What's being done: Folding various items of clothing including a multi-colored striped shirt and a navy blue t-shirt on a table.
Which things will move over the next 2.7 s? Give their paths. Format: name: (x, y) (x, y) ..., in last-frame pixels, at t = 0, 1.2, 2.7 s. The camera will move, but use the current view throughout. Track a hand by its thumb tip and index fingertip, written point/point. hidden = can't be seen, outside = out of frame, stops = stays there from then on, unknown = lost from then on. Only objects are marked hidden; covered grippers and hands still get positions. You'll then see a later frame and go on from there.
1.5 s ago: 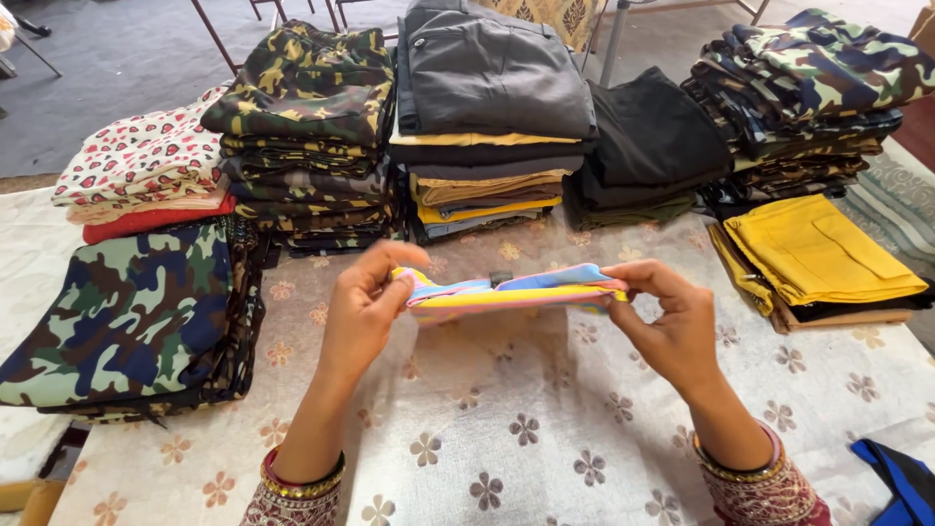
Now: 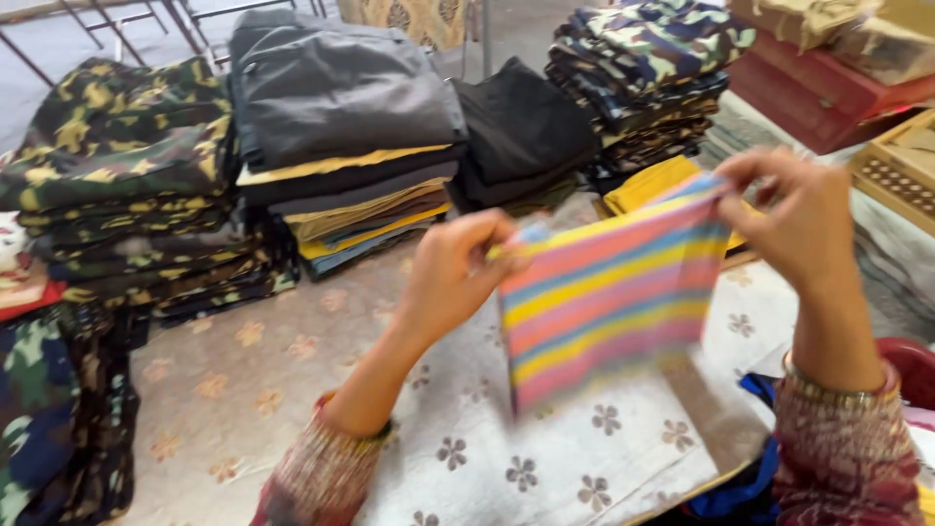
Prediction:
pink, yellow and blue striped shirt: (614, 292) (681, 212) (665, 220)
left hand: (527, 257)/(515, 245) (677, 282)/(676, 271) (548, 310)/(544, 264)
right hand: (730, 182)/(729, 171) (785, 231)/(786, 221) (694, 211)/(703, 187)

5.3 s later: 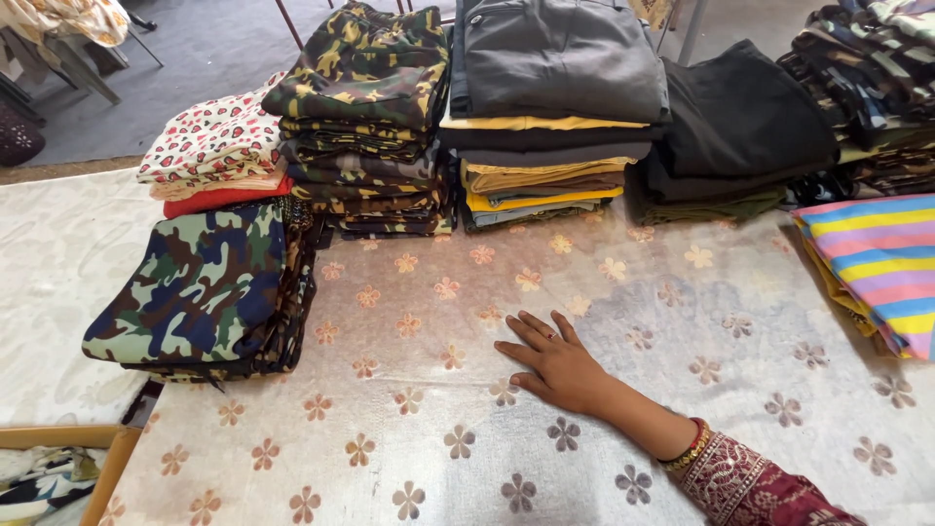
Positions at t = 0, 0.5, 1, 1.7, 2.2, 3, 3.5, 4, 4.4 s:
navy blue printed t-shirt: hidden (434, 392) (541, 279) (635, 273) (557, 305) (579, 259) (878, 307) (822, 359) (524, 290)
right hand: (514, 381)/(500, 345) (525, 364)/(513, 331) (681, 257)/(673, 236) (849, 246)/(836, 228) (652, 312)/(641, 282) (741, 240)/(731, 215) unknown

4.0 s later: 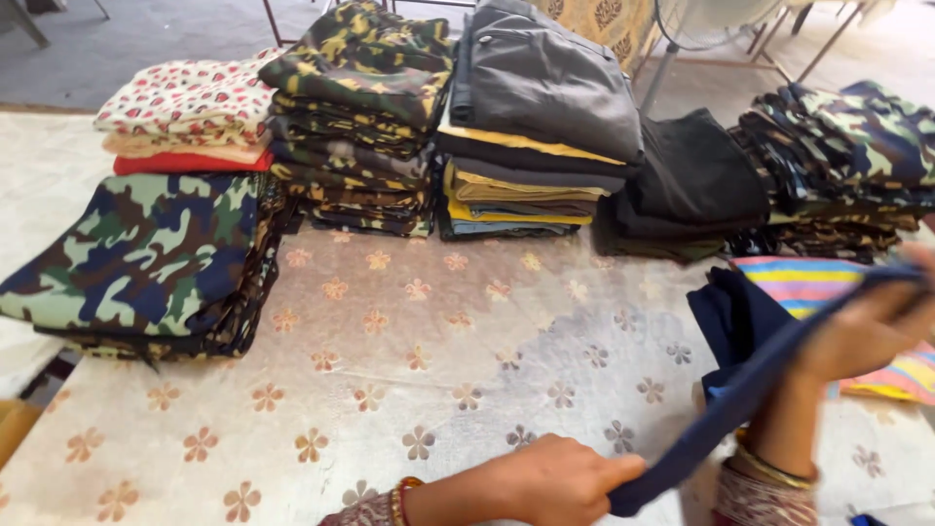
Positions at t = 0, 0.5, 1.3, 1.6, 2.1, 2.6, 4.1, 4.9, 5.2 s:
navy blue printed t-shirt: (760, 365) (497, 293) (489, 290) (501, 291) (513, 293) (510, 317) (487, 303) (494, 297) (502, 285)
left hand: (599, 501)/(624, 483) (356, 424)/(372, 396) (328, 337)/(343, 323) (378, 326)/(391, 311) (359, 334)/(374, 320) (363, 310)/(358, 299) (348, 329)/(324, 273) (337, 333)/(321, 290) (330, 268)/(330, 247)
right hand: (908, 281)/(898, 261) (452, 302)/(446, 247) (616, 305)/(615, 291) (634, 332)/(628, 307) (678, 351)/(677, 347) (649, 358)/(635, 332) (639, 362)/(642, 301) (664, 332)/(658, 316) (672, 292)/(675, 277)

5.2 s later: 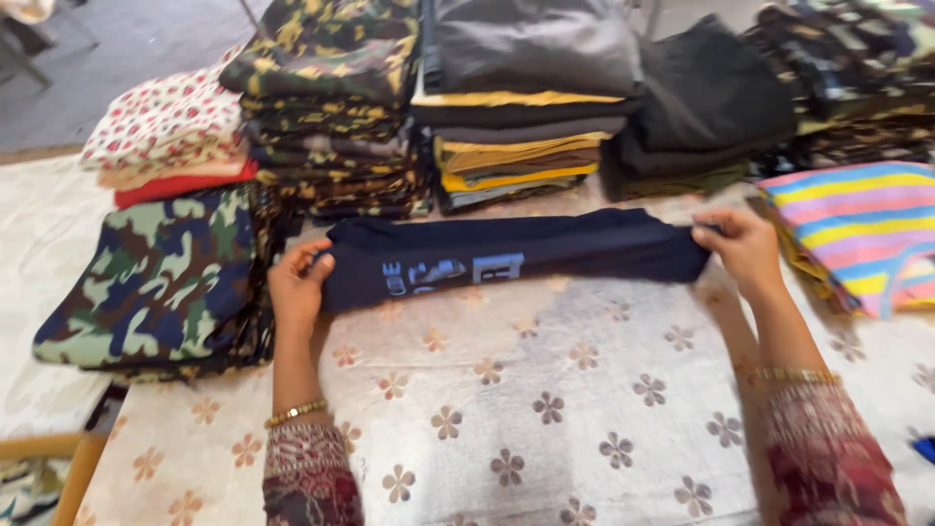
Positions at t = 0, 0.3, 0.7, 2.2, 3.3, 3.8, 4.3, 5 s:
navy blue printed t-shirt: (511, 254) (544, 156) (550, 248) (539, 322) (536, 315) (540, 294) (524, 297) (522, 288)
left hand: (335, 264)/(331, 243) (313, 145)/(304, 130) (352, 296)/(353, 275) (397, 270)/(409, 230) (385, 247)/(368, 227) (387, 242)/(367, 208) (410, 337)/(405, 308) (379, 312)/(376, 295)
right hand: (696, 234)/(698, 218) (812, 121)/(819, 103) (772, 284)/(767, 271) (670, 234)/(651, 212) (690, 216)/(688, 207) (676, 220)/(672, 189) (694, 309)/(698, 296) (700, 286)/(705, 278)

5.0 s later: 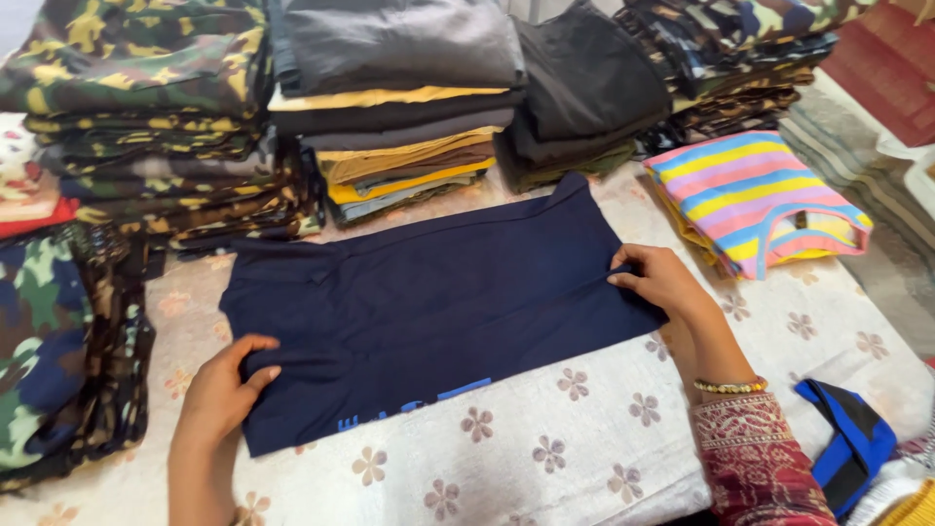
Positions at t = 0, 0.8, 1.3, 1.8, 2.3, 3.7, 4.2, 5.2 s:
navy blue printed t-shirt: (438, 314) (453, 311) (459, 312) (470, 308) (464, 313) (468, 307) (467, 306) (450, 317)
left hand: (279, 372)/(273, 352) (349, 369)/(343, 334) (257, 345)/(251, 324) (295, 390)/(266, 354) (281, 426)/(273, 361) (278, 432)/(268, 374) (268, 448)/(267, 436) (398, 349)/(379, 295)
right hand: (613, 280)/(617, 271) (584, 305)/(580, 261) (581, 305)/(580, 263) (554, 315)/(545, 277) (394, 442)/(363, 390) (401, 437)/(371, 389) (400, 440)/(368, 391) (546, 286)/(543, 238)

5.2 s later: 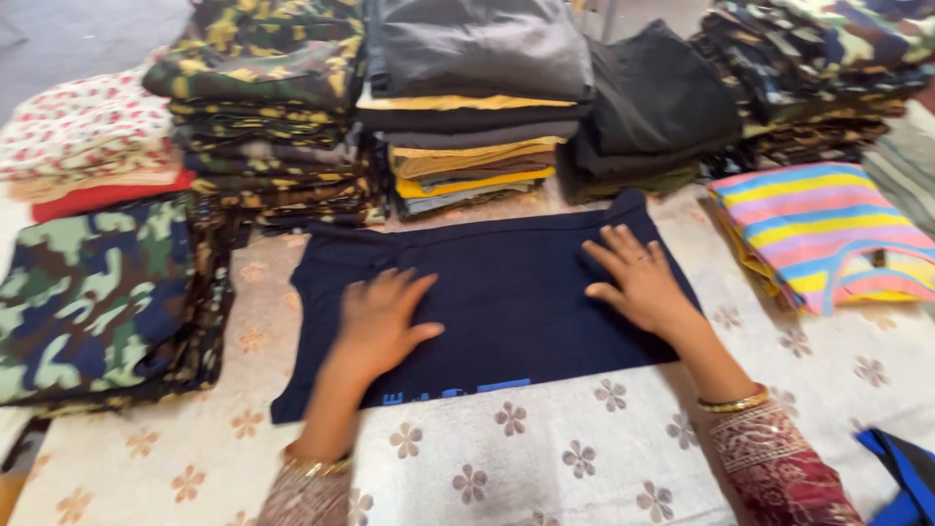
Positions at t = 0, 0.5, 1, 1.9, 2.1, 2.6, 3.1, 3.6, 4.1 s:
navy blue printed t-shirt: (489, 310) (479, 309) (484, 307) (498, 320) (488, 325) (491, 321) (499, 321) (500, 333) (488, 322)
left hand: (436, 332)/(425, 280) (365, 272)/(353, 244) (342, 254)/(339, 251) (338, 267)/(329, 263) (327, 312)/(327, 303) (314, 358)/(329, 328) (330, 377)/(356, 342) (338, 294)/(344, 283) (407, 310)/(397, 264)
right hand: (587, 293)/(590, 246) (610, 238)/(611, 209) (623, 230)/(603, 204) (655, 241)/(647, 234) (664, 258)/(656, 252) (660, 269)/(656, 260) (664, 266)/(659, 262) (602, 273)/(601, 251) (626, 244)/(632, 213)

